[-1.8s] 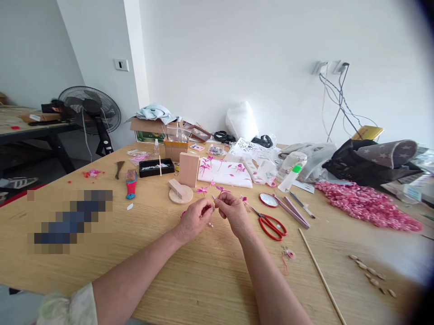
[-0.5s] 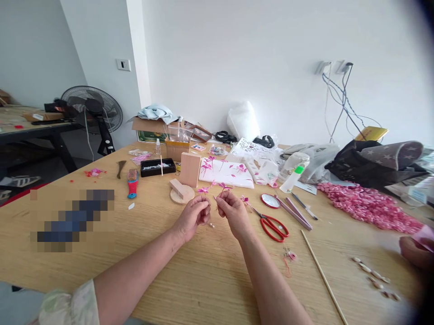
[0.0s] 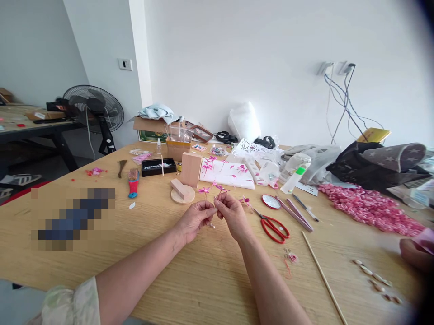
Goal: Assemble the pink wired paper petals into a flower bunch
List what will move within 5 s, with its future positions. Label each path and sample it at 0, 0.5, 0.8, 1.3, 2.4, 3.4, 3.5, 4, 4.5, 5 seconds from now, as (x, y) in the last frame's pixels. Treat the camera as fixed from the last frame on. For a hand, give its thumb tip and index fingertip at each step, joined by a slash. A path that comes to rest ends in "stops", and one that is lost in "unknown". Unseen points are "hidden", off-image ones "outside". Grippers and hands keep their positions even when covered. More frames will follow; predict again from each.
pink wired paper petal bunch: (221, 190) (221, 191) (222, 189) (219, 187) (224, 187) (226, 192) (225, 191) (239, 187) (207, 192) (200, 189)
left hand: (218, 209)/(214, 213) (220, 211)/(216, 215) (217, 208)/(213, 214) (218, 207)/(215, 214) (210, 204)/(214, 200) (215, 208)/(214, 215) (217, 211)/(217, 218) (219, 211)/(218, 216) (213, 199)/(210, 200) (204, 192)/(199, 196)
right hand: (215, 200)/(219, 204) (215, 202)/(220, 206) (215, 199)/(218, 205) (215, 200)/(218, 206) (221, 199)/(224, 204) (215, 201)/(221, 207) (214, 201)/(222, 207) (230, 192)/(234, 200) (205, 206)/(209, 211) (202, 211)/(206, 206)

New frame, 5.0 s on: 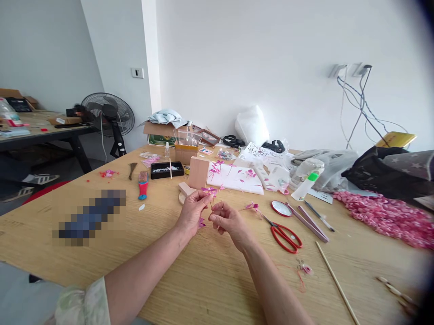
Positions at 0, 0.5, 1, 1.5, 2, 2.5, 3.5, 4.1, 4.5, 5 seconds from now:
pink wired paper petal bunch: (209, 193) (210, 192) (213, 195) (207, 193) (208, 194) (203, 189) (210, 194) (211, 194) (213, 194) (226, 202)
left hand: (213, 196)/(208, 200) (214, 196)/(210, 200) (216, 200)/(213, 202) (213, 197)/(210, 198) (213, 199)/(212, 205) (211, 197)/(209, 205) (216, 200)/(212, 206) (217, 200)/(215, 207) (219, 203)/(217, 210) (224, 210)/(225, 209)
right hand: (210, 216)/(214, 211) (218, 206)/(220, 212) (217, 209)/(219, 215) (209, 212)/(214, 210) (214, 208)/(216, 212) (219, 205)/(220, 208) (218, 208)/(219, 213) (216, 210)/(216, 217) (222, 205)/(217, 204) (223, 207)/(220, 206)

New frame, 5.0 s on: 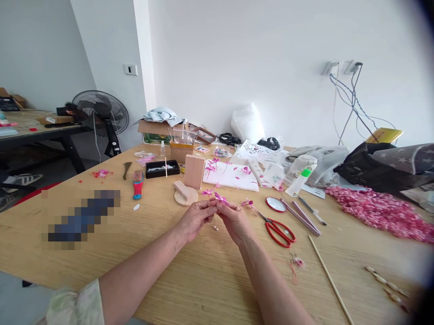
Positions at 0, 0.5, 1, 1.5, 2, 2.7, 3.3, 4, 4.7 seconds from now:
pink wired paper petal bunch: (221, 200) (224, 199) (223, 198) (225, 199) (227, 196) (229, 197) (208, 192) (222, 183) (205, 190)
left hand: (219, 207)/(220, 206) (222, 212)/(223, 215) (220, 209)/(218, 217) (222, 212)/(223, 216) (218, 207)/(223, 215) (220, 212)/(222, 218) (216, 205)/(217, 208) (212, 202)/(215, 201) (211, 196)/(209, 203)
right hand: (218, 204)/(215, 203) (219, 203)/(219, 205) (217, 204)/(216, 206) (216, 204)/(223, 210) (223, 201)/(223, 208) (221, 198)/(222, 207) (215, 205)/(218, 206) (222, 202)/(223, 206) (216, 204)/(215, 209)

